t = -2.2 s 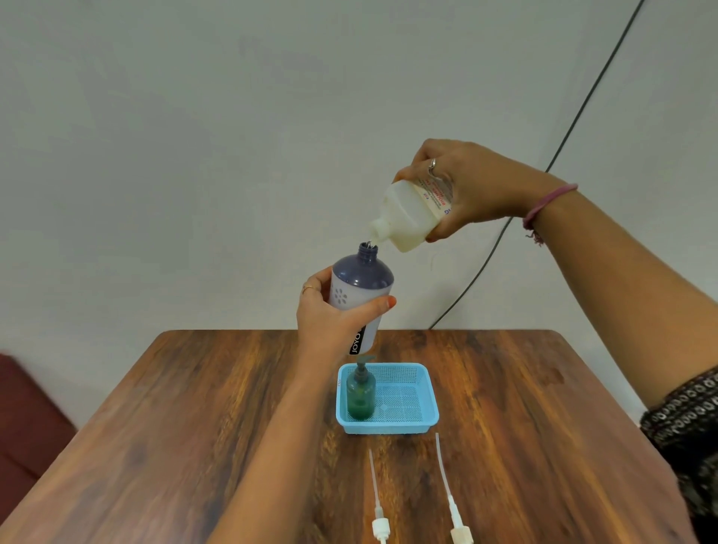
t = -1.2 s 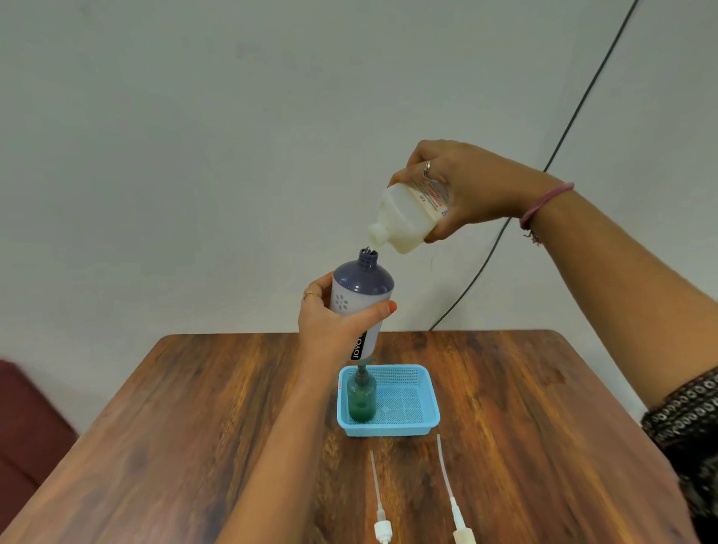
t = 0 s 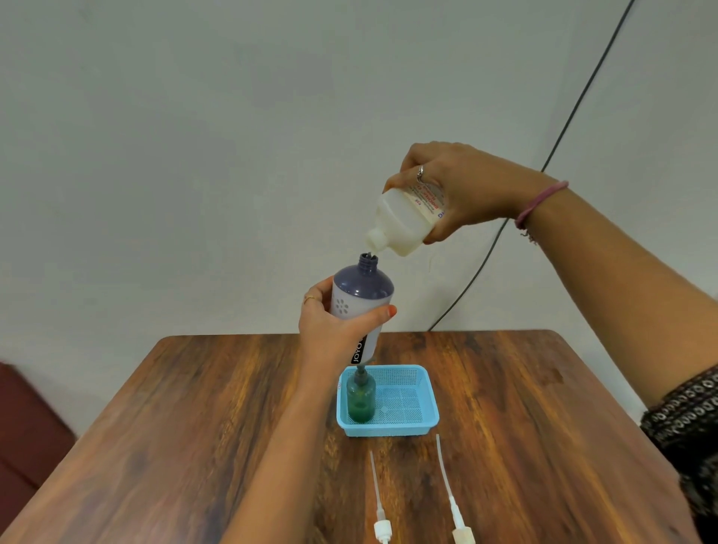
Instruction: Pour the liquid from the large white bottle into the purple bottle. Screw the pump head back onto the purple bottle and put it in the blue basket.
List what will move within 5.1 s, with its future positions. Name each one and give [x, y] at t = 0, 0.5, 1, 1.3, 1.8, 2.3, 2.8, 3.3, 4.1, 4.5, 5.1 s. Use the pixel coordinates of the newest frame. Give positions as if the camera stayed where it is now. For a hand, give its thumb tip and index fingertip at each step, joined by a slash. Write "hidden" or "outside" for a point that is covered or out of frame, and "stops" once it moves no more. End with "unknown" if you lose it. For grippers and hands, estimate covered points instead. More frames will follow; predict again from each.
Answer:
purple bottle: [361, 306] [363, 307] [363, 308] [361, 308] [359, 311] [358, 315] [351, 322] [324, 342] [304, 411] [301, 427] [291, 439]
large white bottle: [412, 215] [411, 216] [410, 217] [409, 217] [406, 217] [405, 223] [406, 241] [400, 310] [411, 476] [414, 479] [417, 477]
left hand: [393, 307]/[342, 275] [395, 306]/[344, 273] [395, 307]/[343, 275] [393, 309]/[341, 276] [392, 310]/[340, 278] [391, 315]/[338, 280] [383, 320]/[330, 290] [353, 342]/[306, 315] [325, 421]/[287, 385] [321, 436]/[284, 399] [310, 448]/[274, 409]
right hand: [423, 241]/[386, 193] [425, 239]/[385, 193] [424, 241]/[383, 194] [422, 240]/[382, 194] [422, 239]/[379, 193] [420, 246]/[378, 197] [413, 269]/[383, 214] [390, 319]/[396, 270] [418, 496]/[421, 445] [426, 516]/[434, 454] outside/[364, 527]

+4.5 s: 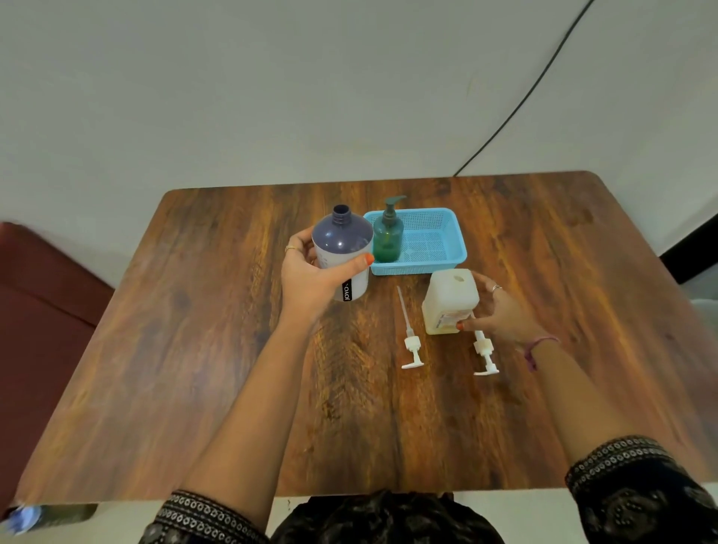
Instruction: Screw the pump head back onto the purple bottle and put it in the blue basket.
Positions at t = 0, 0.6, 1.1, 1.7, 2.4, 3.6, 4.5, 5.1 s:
purple bottle: [343, 255] [334, 266] [329, 247] [364, 218] [395, 201] [411, 183] [407, 191] [413, 191]
all-white pump head: [412, 342] [411, 345] [394, 323] [455, 111] [451, 57] [423, 118] [421, 123] [430, 123]
left hand: [366, 262]/[321, 230] [356, 272]/[311, 240] [351, 255]/[307, 222] [389, 224]/[343, 192] [423, 205]/[373, 169] [445, 180]/[388, 150] [441, 190]/[380, 157] [450, 190]/[385, 156]
right hand: [458, 330]/[465, 283] [420, 360]/[398, 341] [397, 331]/[383, 321] [464, 101]/[453, 92] [460, 51]/[454, 30] [430, 122]/[423, 98] [402, 139]/[424, 109] [408, 143]/[418, 106]

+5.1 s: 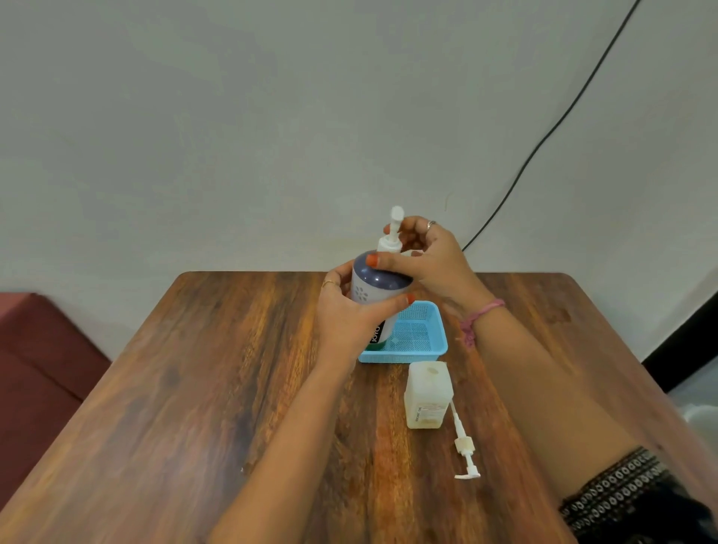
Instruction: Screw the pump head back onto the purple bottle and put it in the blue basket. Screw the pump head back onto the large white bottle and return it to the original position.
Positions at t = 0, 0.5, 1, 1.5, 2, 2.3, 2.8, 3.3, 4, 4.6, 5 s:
purple bottle: [379, 294] [384, 295] [389, 297] [383, 297] [380, 289] [393, 284] [416, 289] [422, 309] [422, 315] [428, 319] [428, 319]
all-white pump head: [389, 245] [392, 246] [396, 251] [386, 256] [382, 250] [400, 249] [420, 262] [424, 293] [424, 301] stops
left hand: [408, 295]/[359, 264] [411, 296]/[362, 264] [416, 300]/[368, 268] [422, 290]/[364, 276] [406, 283]/[356, 272] [411, 295]/[371, 270] [416, 304]/[393, 282] [406, 350]/[396, 334] [428, 409]/[397, 359] [434, 414]/[406, 357] [438, 410]/[415, 363]
right hand: [371, 259]/[381, 231] [389, 256]/[387, 231] [399, 256]/[388, 238] [382, 259]/[383, 239] [373, 298]/[393, 266] [390, 291]/[407, 262] [412, 303]/[420, 263] [422, 324]/[421, 291] [427, 331]/[419, 302] [466, 385]/[452, 380] [471, 450]/[447, 444]

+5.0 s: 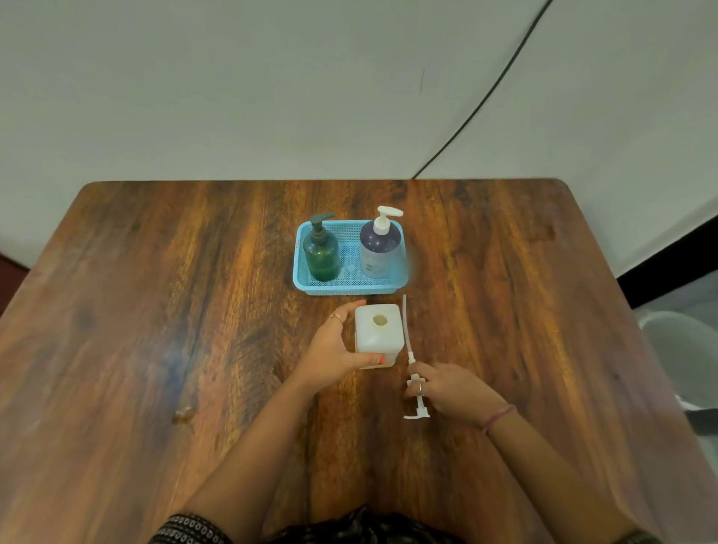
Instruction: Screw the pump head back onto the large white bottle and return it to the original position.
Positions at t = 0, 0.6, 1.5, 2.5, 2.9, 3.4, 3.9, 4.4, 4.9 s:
large white bottle: [378, 335] [323, 329] [272, 337] [303, 307] [310, 302] [316, 303] [330, 298] [330, 301] [322, 297]
white pump head with cream collar: [416, 384] [432, 307] [351, 195] [301, 238] [308, 231] [319, 234] [338, 225] [346, 230] [327, 229]
left hand: [385, 359]/[364, 304] [335, 345]/[306, 294] [278, 360]/[259, 291] [309, 322]/[283, 247] [320, 314]/[289, 240] [329, 315]/[298, 238] [345, 311]/[308, 232] [351, 307]/[308, 241] [340, 306]/[296, 234]
right hand: [421, 391]/[398, 384] [433, 321]/[427, 296] [355, 184]/[346, 174] [300, 248]/[297, 221] [312, 238]/[298, 205] [310, 247]/[313, 211] [327, 254]/[345, 185] [305, 253]/[343, 178] [337, 259]/[336, 196]

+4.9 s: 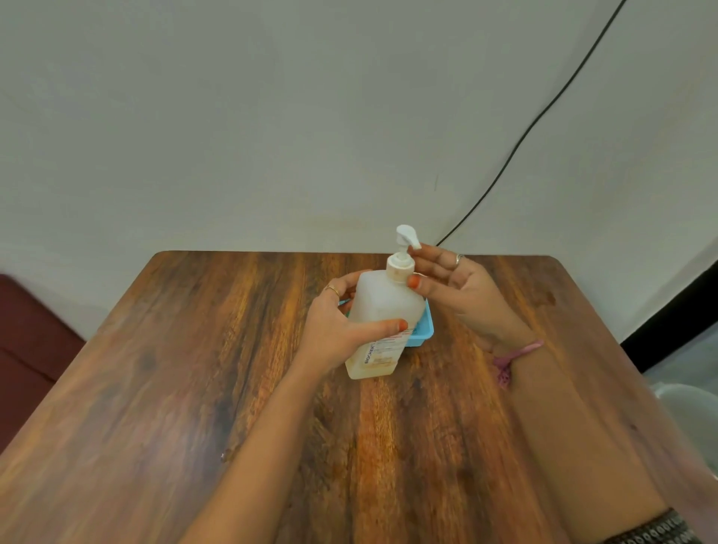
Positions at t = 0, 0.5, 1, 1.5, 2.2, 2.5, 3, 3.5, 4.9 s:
white pump head with cream collar: [401, 267] [397, 265] [391, 264] [393, 267] [411, 251] [407, 259] [406, 267] [402, 270] [394, 264]
right hand: [409, 285]/[405, 247] [397, 272]/[383, 246] [392, 270]/[383, 249] [379, 286]/[387, 236] [413, 265]/[414, 220] [411, 274]/[410, 228] [411, 280]/[406, 236] [395, 287]/[399, 246] [390, 278]/[385, 252]

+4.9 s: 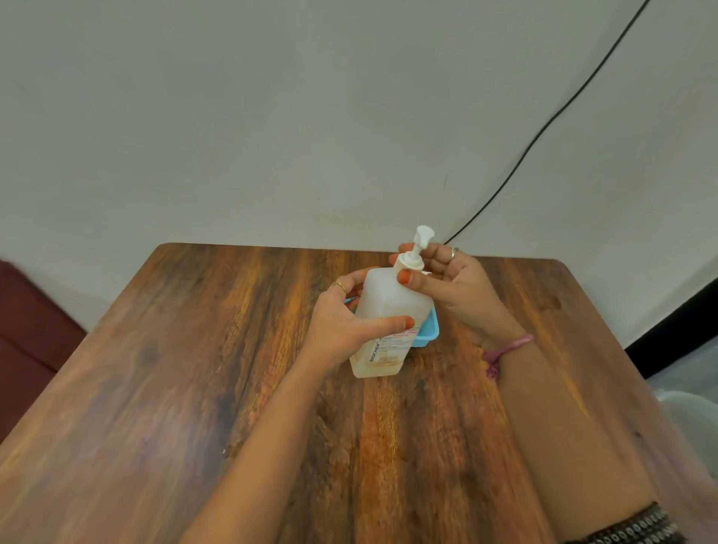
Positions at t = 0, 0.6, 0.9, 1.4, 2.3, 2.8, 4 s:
left hand: [412, 320]/[377, 272] [409, 327]/[376, 277] [413, 335]/[382, 285] [413, 330]/[383, 279] [410, 320]/[381, 276] [409, 322]/[379, 276] [405, 324]/[367, 282]
right hand: [405, 278]/[400, 252] [396, 286]/[402, 261] [411, 292]/[396, 266] [403, 293]/[402, 262] [409, 279]/[398, 245] [398, 281]/[395, 255] [389, 283]/[386, 258]

